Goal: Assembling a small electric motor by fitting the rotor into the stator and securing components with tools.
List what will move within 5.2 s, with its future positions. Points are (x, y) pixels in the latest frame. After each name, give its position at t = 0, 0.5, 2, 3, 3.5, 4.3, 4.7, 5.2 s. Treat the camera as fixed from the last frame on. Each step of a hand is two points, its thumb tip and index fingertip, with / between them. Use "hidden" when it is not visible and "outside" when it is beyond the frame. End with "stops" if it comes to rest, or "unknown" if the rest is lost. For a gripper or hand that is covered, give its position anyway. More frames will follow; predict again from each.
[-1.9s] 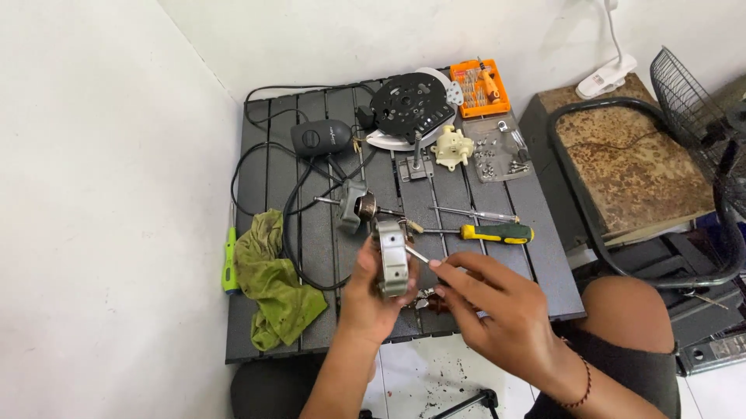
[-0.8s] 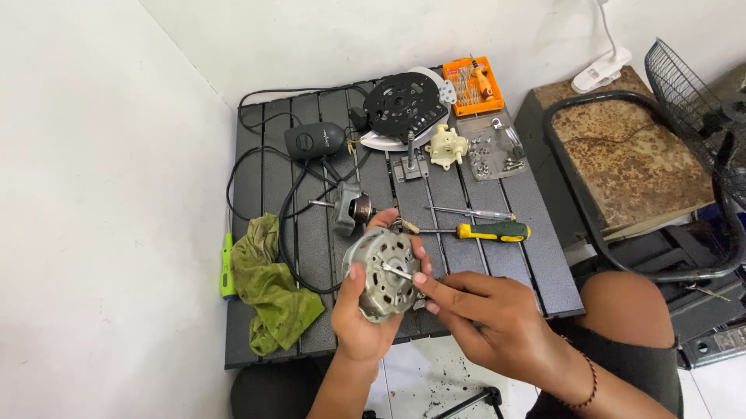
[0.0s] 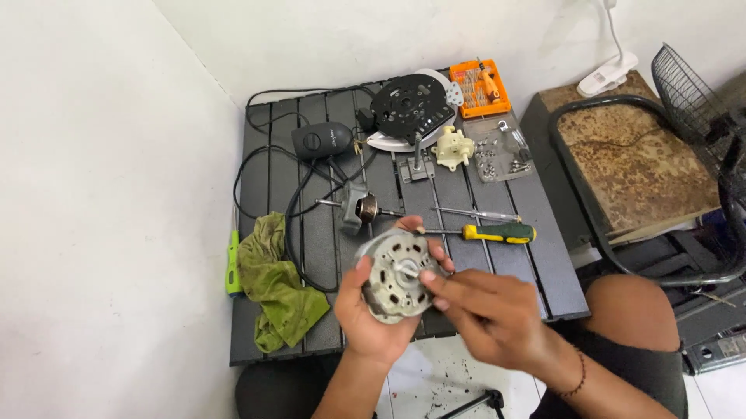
grey metal motor end cover: (396, 275) (388, 271) (389, 271) (394, 265) (390, 265) (391, 265) (397, 266) (407, 261)
black-handled screwdriver: (430, 279) (461, 271) (430, 273) (425, 271) (421, 267) (422, 277) (422, 274) (452, 261)
left hand: (370, 261)/(420, 229) (356, 260)/(408, 219) (375, 279)/(389, 210) (375, 255)/(391, 258) (371, 250)/(386, 251) (369, 257)/(383, 255) (376, 258)/(394, 256) (375, 272)/(396, 253)
right hand: (439, 298)/(426, 275) (456, 280)/(452, 257) (443, 301)/(423, 266) (438, 298)/(422, 267) (431, 292)/(418, 263) (433, 301)/(419, 274) (429, 294)/(421, 270) (441, 270)/(436, 251)

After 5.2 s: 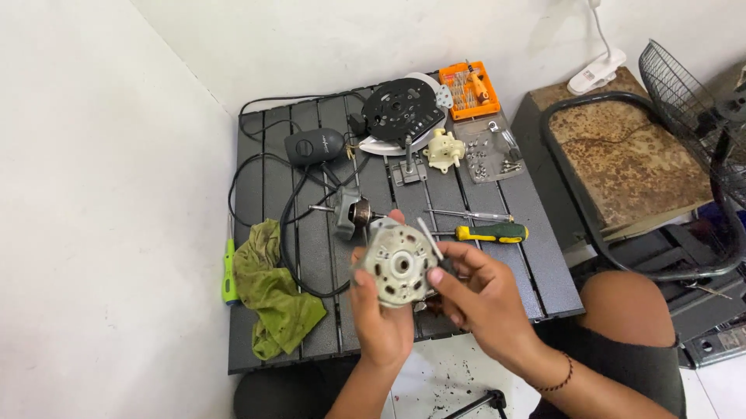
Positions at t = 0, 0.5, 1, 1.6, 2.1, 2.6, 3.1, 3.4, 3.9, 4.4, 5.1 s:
grey metal motor end cover: (397, 264) (427, 262) (389, 248) (393, 252) (387, 254) (388, 259) (383, 253) (387, 254) (389, 253) (387, 258) (377, 252)
black-handled screwdriver: (444, 263) (470, 227) (430, 258) (433, 262) (421, 271) (418, 279) (424, 269) (422, 267) (423, 270) (416, 277) (456, 266)
left hand: (365, 277)/(387, 257) (445, 281)/(432, 257) (412, 269)/(399, 257) (418, 273)/(413, 266) (399, 276)/(402, 261) (403, 283)/(397, 257) (396, 276)/(385, 248) (400, 278)/(389, 252) (405, 277)/(401, 262) (402, 281)/(397, 259) (385, 263)/(368, 242)
right hand: (433, 273)/(428, 254) (458, 239)/(457, 216) (453, 287)/(426, 253) (455, 288)/(429, 255) (434, 290)/(418, 266) (435, 298)/(418, 275) (440, 291)/(421, 262) (439, 289)/(420, 261) (438, 291)/(422, 263) (431, 297)/(415, 271) (458, 270)/(468, 277)

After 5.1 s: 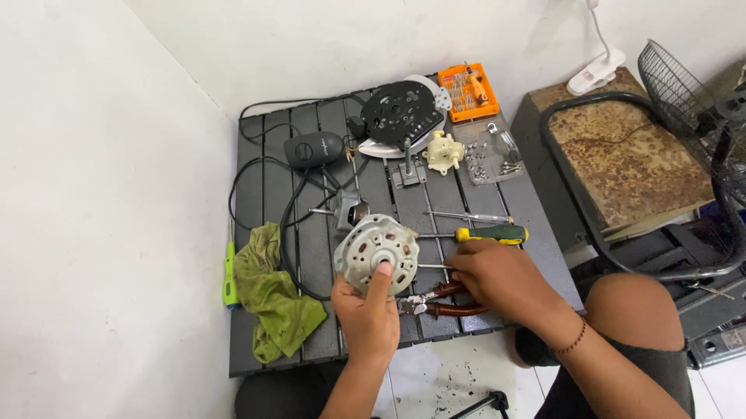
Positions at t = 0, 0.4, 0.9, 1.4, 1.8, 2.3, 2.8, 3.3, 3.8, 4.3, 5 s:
grey metal motor end cover: (377, 255) (407, 258) (439, 256) (429, 271) (460, 287) (442, 289) (443, 288) (438, 295) (430, 299) (409, 290) (424, 296)
silver bearing retainer ring: hidden hidden (441, 255) (422, 267) (457, 285) (442, 288) (446, 286) (424, 288) (416, 292) (403, 287) (411, 284)
small metal bushing: hidden hidden (440, 256) (425, 269) hidden hidden hidden hidden hidden hidden hidden
left hand: (384, 266)/(368, 245) (426, 269)/(419, 279) (388, 276)/(375, 239) (416, 280)/(419, 249) (441, 293)/(448, 246) (426, 301)/(440, 250) (433, 291)/(447, 251) (415, 276)/(453, 263) (393, 282)/(425, 272) (420, 243)/(417, 263) (394, 265)/(426, 263)
right hand: (458, 272)/(469, 279) (425, 306)/(437, 215) (468, 291)/(432, 247) (497, 229)/(491, 216) (456, 304)/(456, 271) (446, 315)/(446, 268) (456, 300)/(451, 281) (430, 305)/(419, 268) (416, 301)/(412, 274) stops

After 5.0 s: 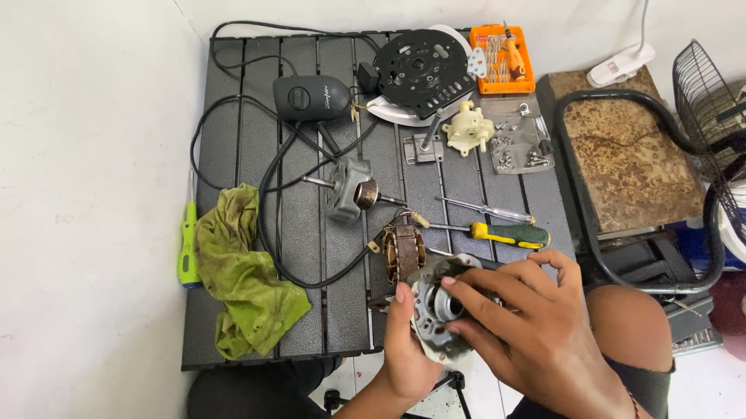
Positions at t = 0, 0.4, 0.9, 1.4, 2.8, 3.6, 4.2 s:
grey metal motor end cover: (446, 307) (437, 299) (426, 295) (425, 295) (433, 296) (439, 291) (440, 293)
silver bearing retainer ring: (449, 303) (470, 297) (486, 273) (515, 254) (509, 193) stops
dark star-shaped spring clip: hidden (432, 289) (422, 285) (422, 287) (430, 285) (549, 212) (511, 199)
left hand: (409, 262)/(456, 269) (383, 283)/(454, 265) (370, 277)/(460, 260) (367, 278)/(452, 244) (382, 275)/(441, 250) (388, 269)/(464, 257) (390, 269)/(468, 261)
right hand: (448, 318)/(447, 282) (470, 317)/(467, 275) (504, 296)/(485, 252) (529, 279)/(511, 222) (440, 323)/(453, 295) (542, 213)/(543, 205) (522, 200)/(517, 209)

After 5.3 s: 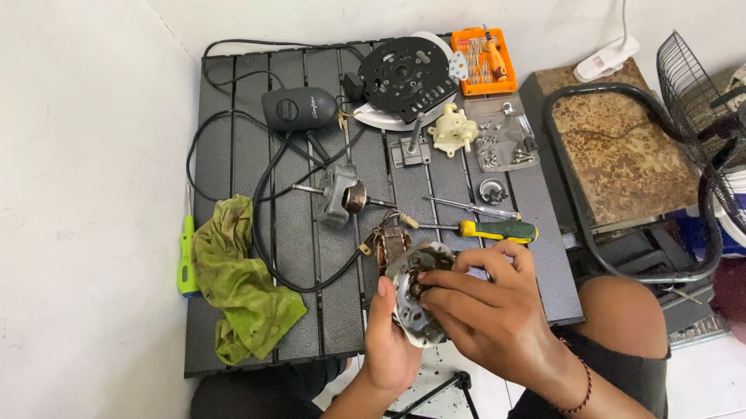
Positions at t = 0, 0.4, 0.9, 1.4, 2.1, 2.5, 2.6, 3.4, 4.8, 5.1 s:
grey metal motor end cover: (421, 293) (425, 297) (426, 303) (428, 305) (410, 297) (399, 294) (397, 293) (346, 269) (382, 300) (382, 301)
small metal bushing: (417, 290) (423, 290) (456, 294) (499, 263) (526, 190) (526, 189) (523, 195) stops
clear tester screwdriver: (473, 207) (473, 207) (473, 207) (473, 207) (473, 207) (473, 207) (473, 207) (466, 204) (418, 290) (416, 291)
left hand: (381, 284)/(426, 253) (384, 287)/(431, 257) (371, 277)/(448, 267) (371, 281)/(464, 265) (353, 278)/(441, 255) (339, 275)/(433, 250) (335, 274)/(433, 250) (292, 269)/(369, 226) (338, 329)/(397, 246) (335, 322)/(396, 251)
right hand: (429, 294)/(424, 299) (430, 298)/(422, 288) (455, 302)/(452, 281) (504, 269)/(493, 259) (521, 198)/(520, 191) (527, 199)/(523, 188) (527, 200)/(524, 185) (462, 208)/(461, 206) (430, 308)/(411, 278) (427, 307)/(408, 280)

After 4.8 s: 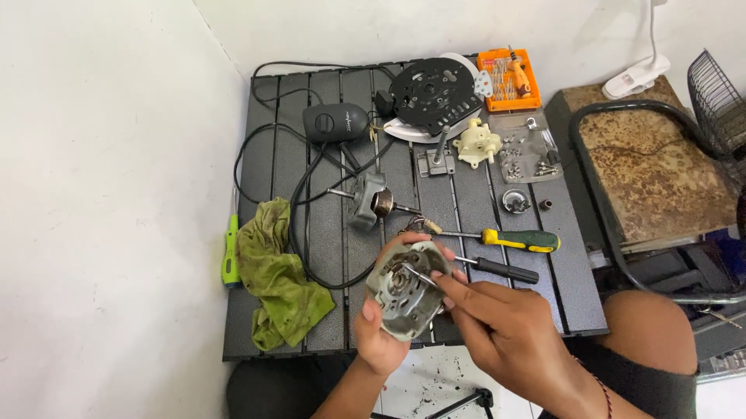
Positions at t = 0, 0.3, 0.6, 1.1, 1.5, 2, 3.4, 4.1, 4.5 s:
grey metal motor end cover: (409, 289) (409, 292) (412, 292) (408, 300) (409, 301) (412, 303) (365, 286) (371, 286) (394, 296)
clear tester screwdriver: (442, 286) (441, 287) (440, 295) (439, 294) (439, 295) (433, 311) hidden (470, 342) (467, 318)
left hand: (371, 309)/(424, 243) (367, 306)/(423, 248) (368, 302)/(425, 249) (364, 323)/(422, 259) (370, 318)/(421, 258) (368, 320)/(425, 261) (315, 310)/(378, 241) (323, 311)/(385, 241) (356, 324)/(412, 252)
right hand: (454, 305)/(436, 275) (450, 304)/(433, 277) (450, 311)/(429, 294) (458, 307)/(428, 285) (448, 314)/(426, 288) (442, 331)/(418, 302) (486, 336)/(485, 339) (456, 351)/(462, 347) (475, 329)/(455, 304)

